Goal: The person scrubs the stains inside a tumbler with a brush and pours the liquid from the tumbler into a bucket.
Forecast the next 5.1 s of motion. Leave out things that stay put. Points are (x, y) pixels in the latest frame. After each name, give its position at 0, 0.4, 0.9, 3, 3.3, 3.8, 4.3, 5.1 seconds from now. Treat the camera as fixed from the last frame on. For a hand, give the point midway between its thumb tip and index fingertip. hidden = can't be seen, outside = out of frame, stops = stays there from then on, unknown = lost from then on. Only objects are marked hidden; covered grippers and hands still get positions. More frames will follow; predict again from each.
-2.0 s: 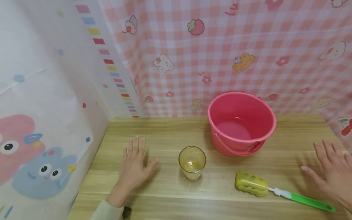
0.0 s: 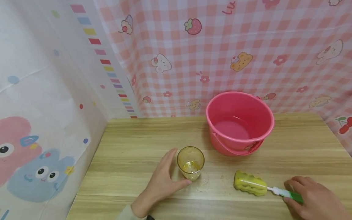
amber transparent tumbler: (190, 163) (190, 163) (191, 163) (203, 169) (208, 172) (214, 174) (218, 176) (220, 178)
yellow sponge brush with green handle: (273, 190) (273, 190) (273, 189) (291, 174) (292, 169) (289, 160) (276, 158) (259, 159)
left hand: (182, 161) (188, 163) (189, 162) (201, 169) (206, 171) (211, 174) (216, 176) (217, 175)
right hand: (277, 191) (279, 194) (279, 192) (304, 174) (306, 168) (312, 161) (300, 155) (275, 152)

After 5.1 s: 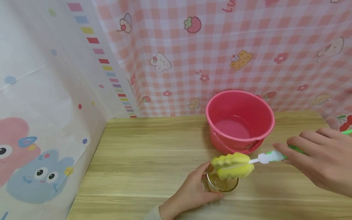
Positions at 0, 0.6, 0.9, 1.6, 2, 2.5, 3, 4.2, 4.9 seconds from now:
yellow sponge brush with green handle: (261, 159) (245, 164) (239, 165) (229, 172) (226, 172) (223, 174) (221, 178) (219, 180) (228, 172)
right hand: (276, 151) (257, 152) (252, 153) (244, 158) (240, 161) (236, 166) (231, 160) (229, 162) (245, 161)

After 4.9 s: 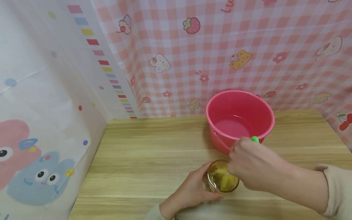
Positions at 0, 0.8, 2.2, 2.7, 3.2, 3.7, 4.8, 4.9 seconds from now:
yellow sponge brush with green handle: (228, 172) (218, 177) (226, 174) (220, 175) (227, 169) (231, 170) (232, 165) (233, 165)
right hand: (245, 161) (234, 166) (246, 166) (239, 163) (247, 157) (253, 164) (250, 156) (253, 157)

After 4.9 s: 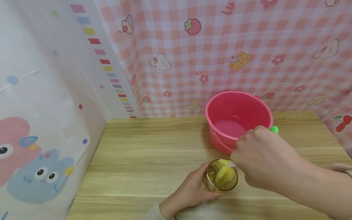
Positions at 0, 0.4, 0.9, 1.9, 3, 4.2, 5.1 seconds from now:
yellow sponge brush with green handle: (233, 164) (234, 168) (225, 171) (240, 166) (233, 159) (236, 166) (240, 158)
right hand: (252, 156) (257, 163) (248, 167) (259, 160) (252, 151) (257, 161) (263, 151)

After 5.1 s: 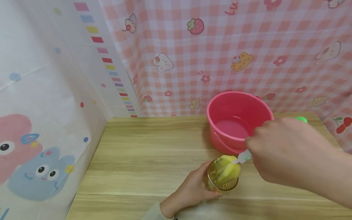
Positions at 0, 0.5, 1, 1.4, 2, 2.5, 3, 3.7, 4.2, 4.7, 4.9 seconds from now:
yellow sponge brush with green handle: (242, 158) (252, 160) (248, 165) (240, 164) (244, 159) (254, 161) (260, 165) (268, 170) (272, 173) (275, 176) (276, 178)
right hand: (265, 152) (275, 153) (270, 160) (262, 159) (270, 156) (276, 157) (283, 162) (289, 167) (295, 171) (292, 173) (298, 177)

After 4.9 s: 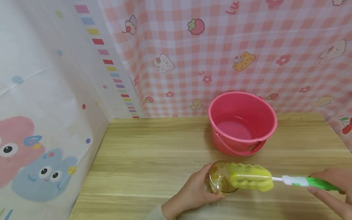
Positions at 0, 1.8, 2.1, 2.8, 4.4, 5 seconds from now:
yellow sponge brush with green handle: (279, 180) hidden hidden (290, 192) (291, 195) (290, 195)

